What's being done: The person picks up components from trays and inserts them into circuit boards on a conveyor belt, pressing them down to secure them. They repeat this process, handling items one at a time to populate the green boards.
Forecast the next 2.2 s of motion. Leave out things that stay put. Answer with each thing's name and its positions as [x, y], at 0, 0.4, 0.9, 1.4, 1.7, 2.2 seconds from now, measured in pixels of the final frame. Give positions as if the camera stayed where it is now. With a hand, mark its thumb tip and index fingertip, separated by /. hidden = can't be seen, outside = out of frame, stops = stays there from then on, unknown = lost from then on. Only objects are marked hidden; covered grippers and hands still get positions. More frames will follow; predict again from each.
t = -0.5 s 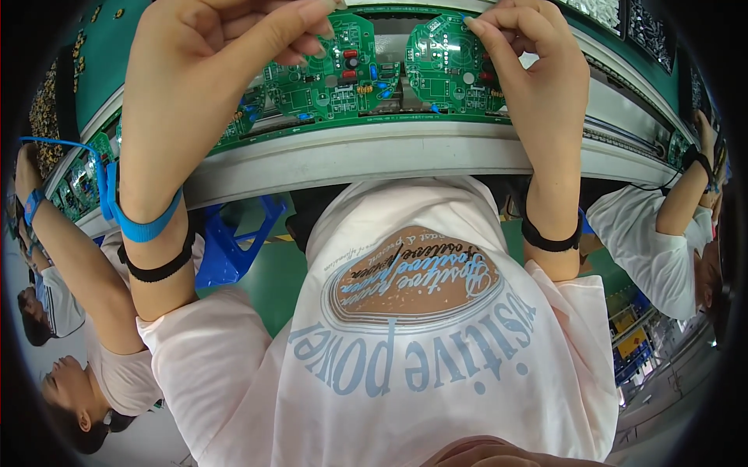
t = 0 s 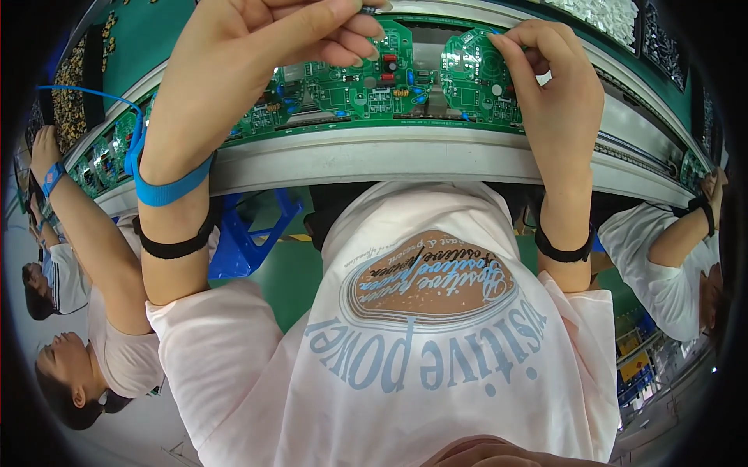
small blue component: [491, 37] [477, 18] stops
small dark component: hidden hidden hidden hidden [586, 23] [567, 51]
left hand: [347, 9]/[362, 7] [351, 18]/[358, 14] [348, 23]/[351, 11] [330, 19]/[330, 11] [328, 17]/[325, 9] [317, 16]/[318, 6]
right hand: [499, 41]/[512, 41] [518, 43]/[514, 25] unknown

